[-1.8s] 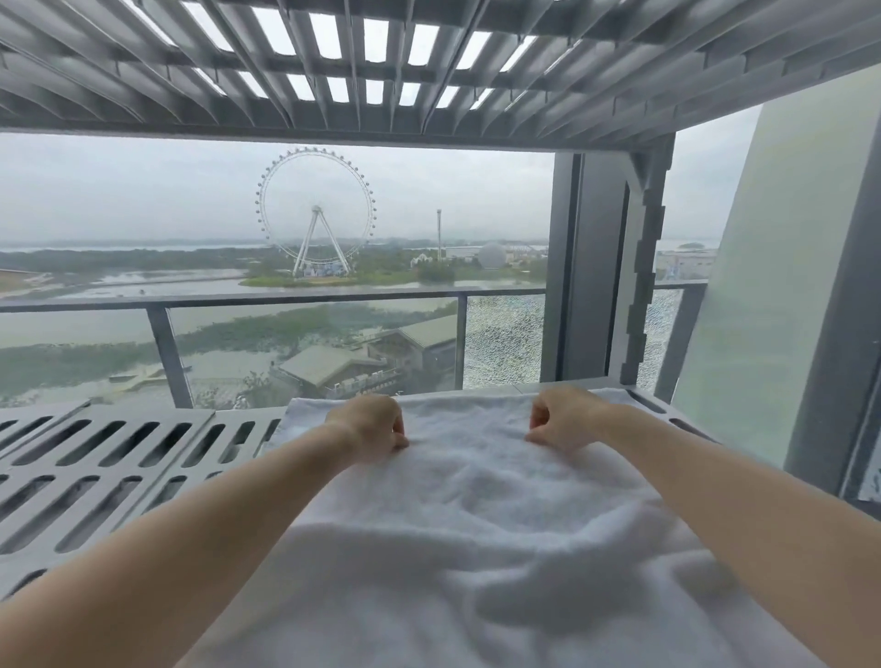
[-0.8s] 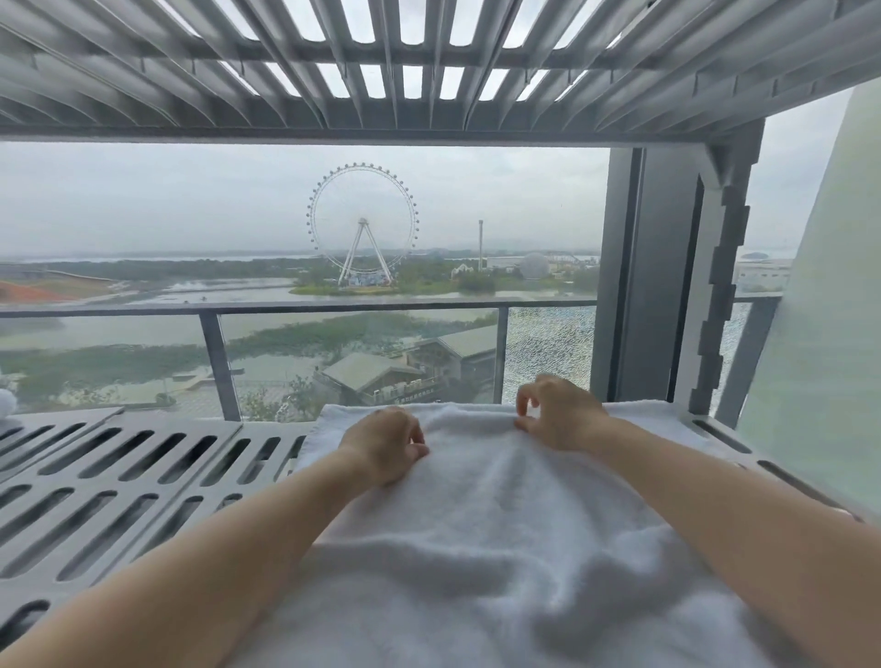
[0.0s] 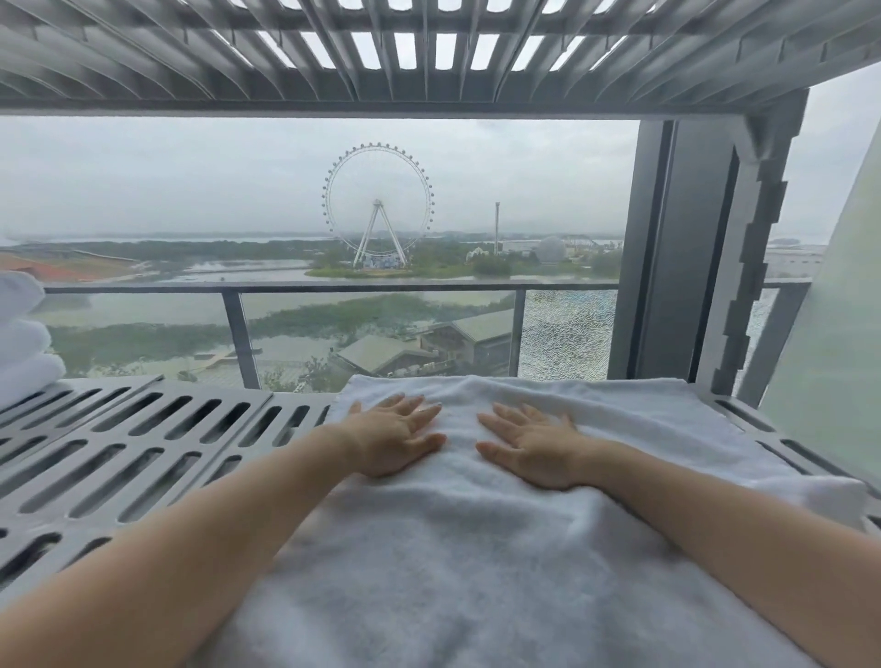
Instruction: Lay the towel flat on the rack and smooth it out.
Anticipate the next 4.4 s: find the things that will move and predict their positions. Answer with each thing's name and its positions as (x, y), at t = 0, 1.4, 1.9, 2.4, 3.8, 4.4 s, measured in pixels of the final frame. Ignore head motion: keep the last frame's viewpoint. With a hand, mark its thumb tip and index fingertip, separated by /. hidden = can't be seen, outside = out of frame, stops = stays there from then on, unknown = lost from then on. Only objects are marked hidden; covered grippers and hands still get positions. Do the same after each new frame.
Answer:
white towel: (516, 489) (538, 575) (544, 549) (579, 500) (575, 474) (536, 453)
left hand: (444, 434)/(441, 403) (439, 626)/(447, 525) (434, 523)/(426, 461) (535, 472)/(513, 425) (601, 437)/(592, 412) (677, 444)/(662, 414)
right hand: (477, 445)/(476, 413) (437, 494)/(427, 456) (476, 458)/(451, 424) (630, 401)/(612, 403) (628, 397)/(634, 400) (632, 381)/(622, 371)

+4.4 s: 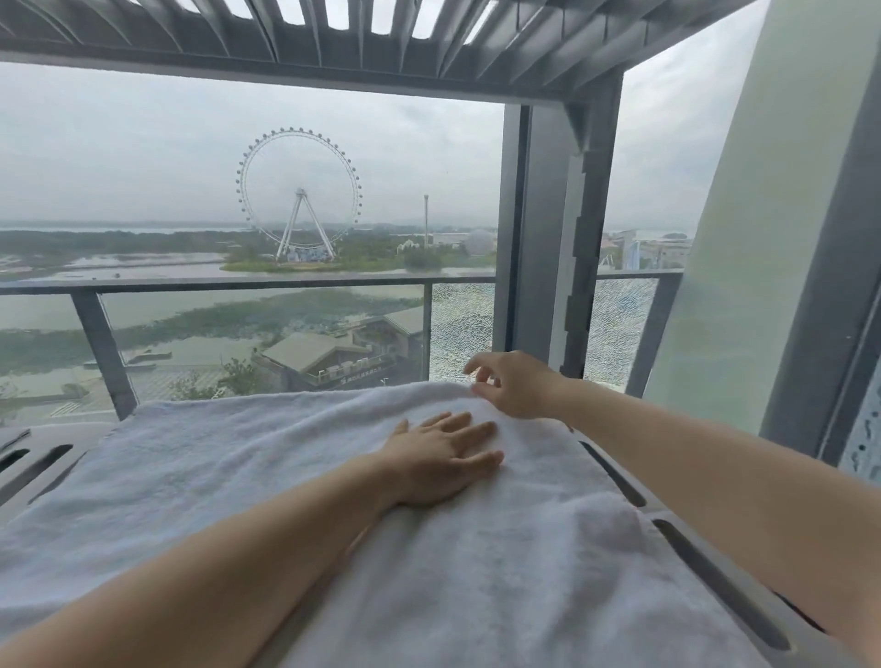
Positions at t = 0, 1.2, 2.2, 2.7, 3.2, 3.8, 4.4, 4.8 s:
white towel: (344, 482) (294, 628) (257, 637) (306, 598) (306, 598) (368, 496) (355, 503) (359, 488)
left hand: (499, 456)/(496, 421) outside/(512, 602) outside/(440, 578) (427, 556)/(431, 494) (418, 548)/(411, 479) (383, 427)/(380, 401) (304, 423)/(309, 399) (278, 416)/(275, 393)
right hand: (470, 386)/(465, 375) (617, 593)/(639, 550) (632, 585)/(615, 543) (511, 529)/(527, 489) (419, 462)/(426, 435) (430, 413)/(430, 394) (385, 416)/(388, 397) (380, 410)/(379, 388)

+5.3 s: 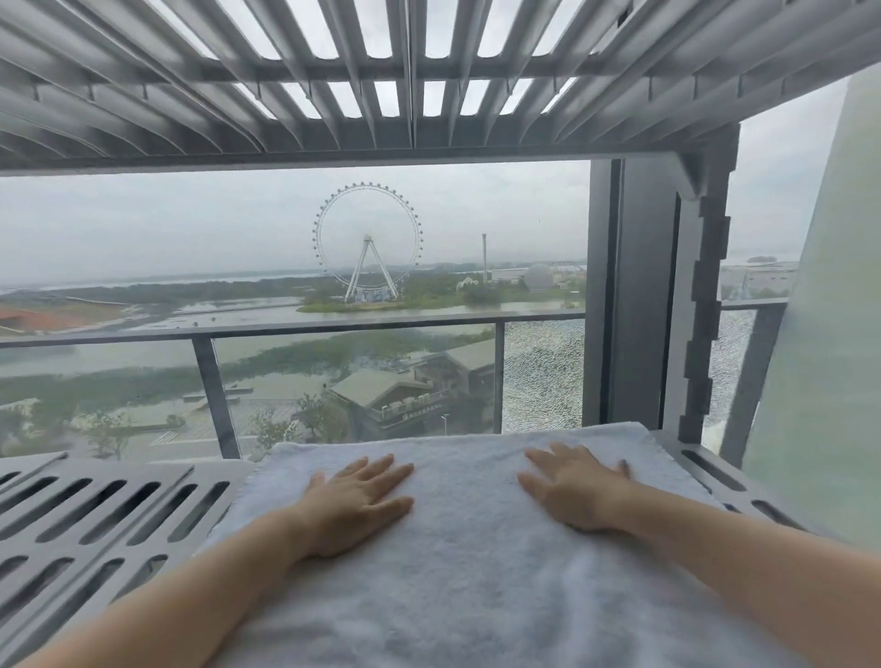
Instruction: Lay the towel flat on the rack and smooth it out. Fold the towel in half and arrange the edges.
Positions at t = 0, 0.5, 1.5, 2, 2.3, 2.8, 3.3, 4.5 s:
white towel: (475, 530) (475, 530) (506, 652) (506, 644) (507, 642) outside (502, 667) outside
left hand: (410, 498)/(414, 459) (409, 573)/(414, 517) unknown
right hand: (521, 473)/(525, 449) (526, 532)/(501, 501) unknown

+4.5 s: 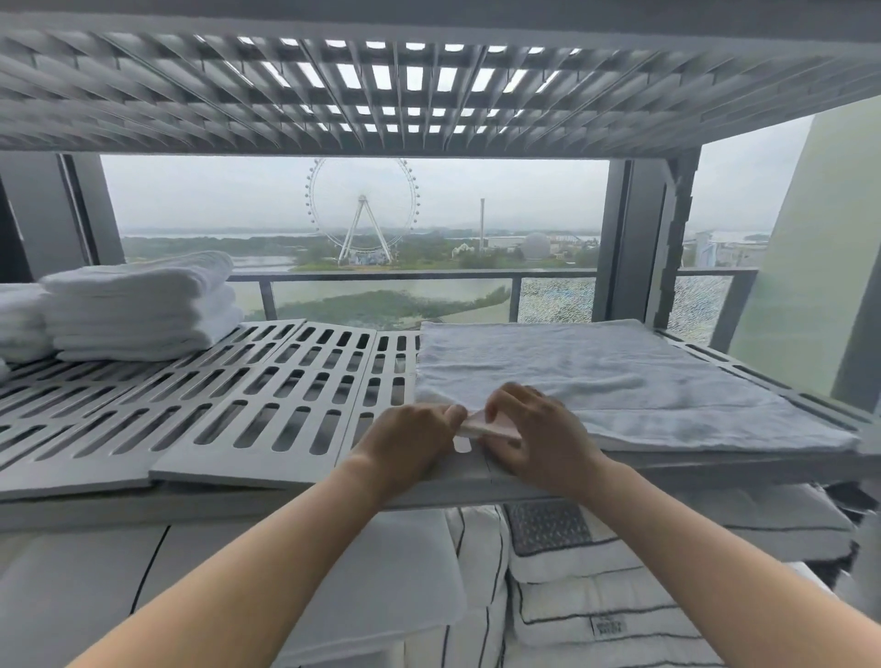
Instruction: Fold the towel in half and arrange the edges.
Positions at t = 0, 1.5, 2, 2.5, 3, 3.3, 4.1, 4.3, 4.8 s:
white towel: (578, 375) (617, 380) (623, 383) (614, 376) (585, 373) (559, 369) (560, 358) stops
left hand: (437, 419)/(453, 412) (565, 435)/(564, 428) (517, 450)/(541, 441) (495, 428)/(520, 418) (487, 345)/(501, 336) (496, 350)/(486, 355) (513, 337)/(498, 328) (568, 365)/(561, 367) (581, 399)/(579, 363)
right hand: (482, 435)/(489, 424) (702, 453)/(692, 437) (755, 457)/(704, 445) (736, 385)/(731, 400) (677, 353)/(672, 365) (636, 345)/(622, 352) (594, 331)/(599, 335) (585, 349)/(578, 370) (667, 400)/(640, 366)

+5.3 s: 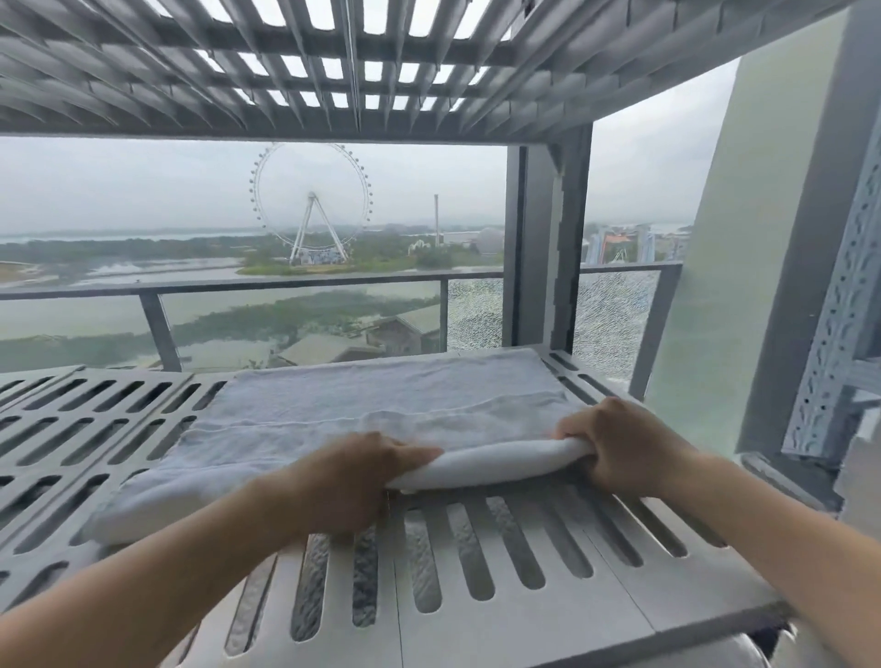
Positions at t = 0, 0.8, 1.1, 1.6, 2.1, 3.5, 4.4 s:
white towel: (385, 424) (395, 434) (386, 433) (387, 461) (385, 510) (392, 432) (411, 481)
left hand: (386, 476)/(453, 445) (318, 435)/(286, 423) (303, 456)/(269, 425) (258, 524)/(210, 485) outside/(226, 634) (272, 487)/(285, 472) (296, 614)/(296, 616)
right hand: (590, 455)/(568, 453) (446, 421)/(468, 416) (455, 440)/(481, 410) (511, 495)/(561, 467) (574, 637)/(571, 609) (441, 469)/(458, 472) (484, 549)/(485, 562)

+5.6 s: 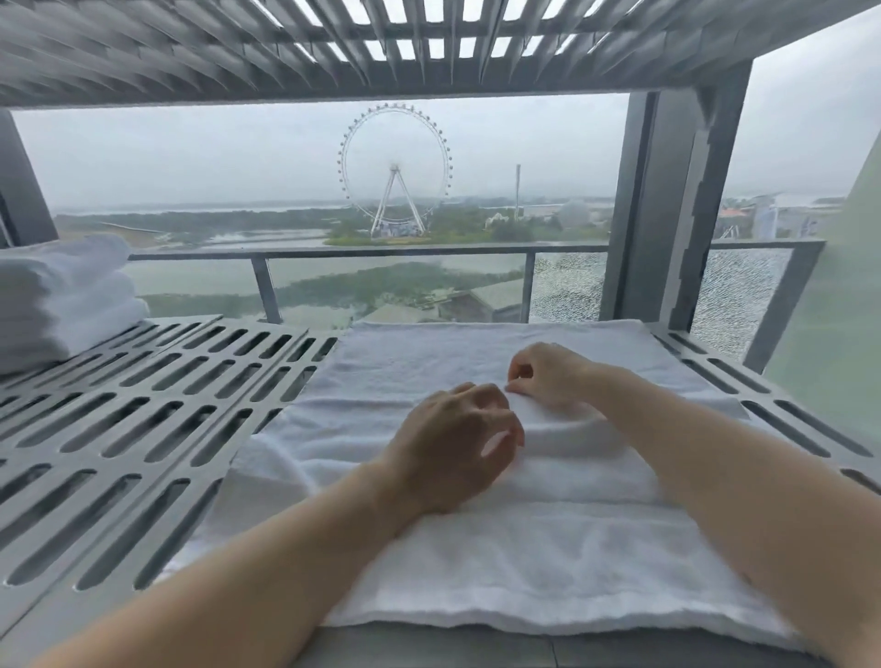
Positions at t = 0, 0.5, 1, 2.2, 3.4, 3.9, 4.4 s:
white towel: (516, 427) (508, 431) (504, 425) (490, 413) (485, 400) (501, 396) (490, 402)
left hand: (516, 430)/(523, 437) (468, 398)/(459, 391) (471, 414)/(466, 389) (452, 391)/(437, 368) (453, 358)/(435, 340) (497, 335)/(473, 323) (535, 358)/(511, 332)
right hand: (503, 388)/(509, 388) (500, 378)/(510, 378) (500, 348)/(506, 344) (449, 347)/(455, 349) (448, 320)/(449, 323) (540, 331)/(542, 326) (551, 327)/(556, 329)

